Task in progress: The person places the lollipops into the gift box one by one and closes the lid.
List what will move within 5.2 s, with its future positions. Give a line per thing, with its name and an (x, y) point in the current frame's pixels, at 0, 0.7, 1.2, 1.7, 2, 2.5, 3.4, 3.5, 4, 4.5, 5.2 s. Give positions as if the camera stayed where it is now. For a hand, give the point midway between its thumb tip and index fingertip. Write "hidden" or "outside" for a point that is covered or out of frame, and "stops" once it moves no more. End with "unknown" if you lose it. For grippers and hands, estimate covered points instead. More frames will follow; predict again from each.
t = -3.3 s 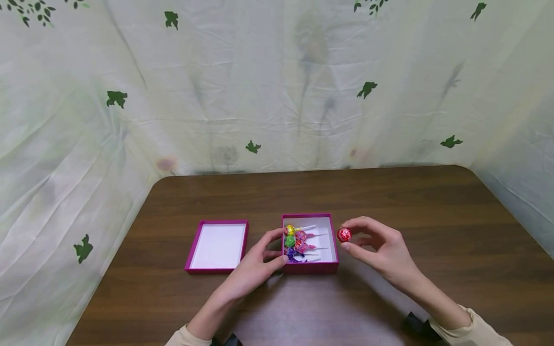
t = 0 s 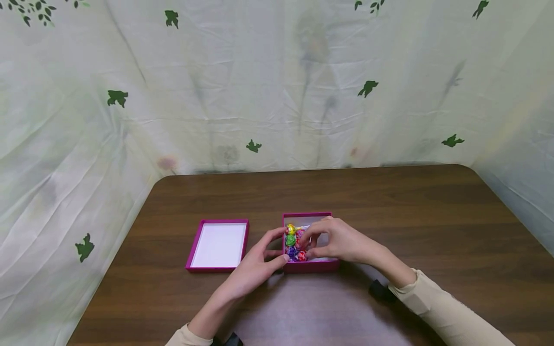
magenta gift box lid: (219, 245) (219, 245) (219, 245) (219, 245) (218, 246) (216, 251) (214, 246) (217, 244) (237, 241) (265, 235) (298, 223)
right hand: (295, 252) (283, 245) (248, 250) (232, 247) (233, 247) (230, 253) (234, 254) (239, 251) (263, 240) (290, 231) (323, 213)

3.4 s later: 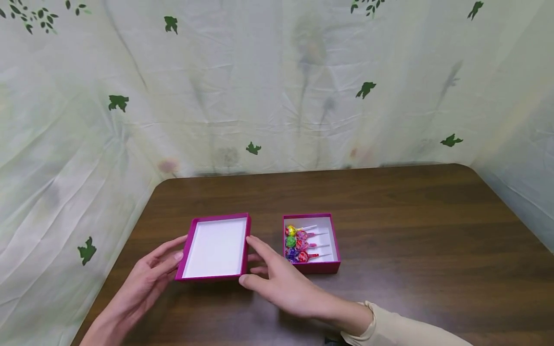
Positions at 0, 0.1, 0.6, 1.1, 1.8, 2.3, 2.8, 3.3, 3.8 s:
magenta gift box lid: (215, 247) (218, 245) (237, 243) (265, 236) (298, 223) (304, 226) (311, 231) (311, 236) (310, 240)
left hand: (178, 245) (181, 242) (198, 240) (229, 237) (258, 224) (268, 222) (276, 229) (277, 233) (276, 236)
right hand: (234, 255) (240, 252) (263, 241) (290, 232) (322, 213) (325, 220) (327, 224) (326, 232) (326, 236)

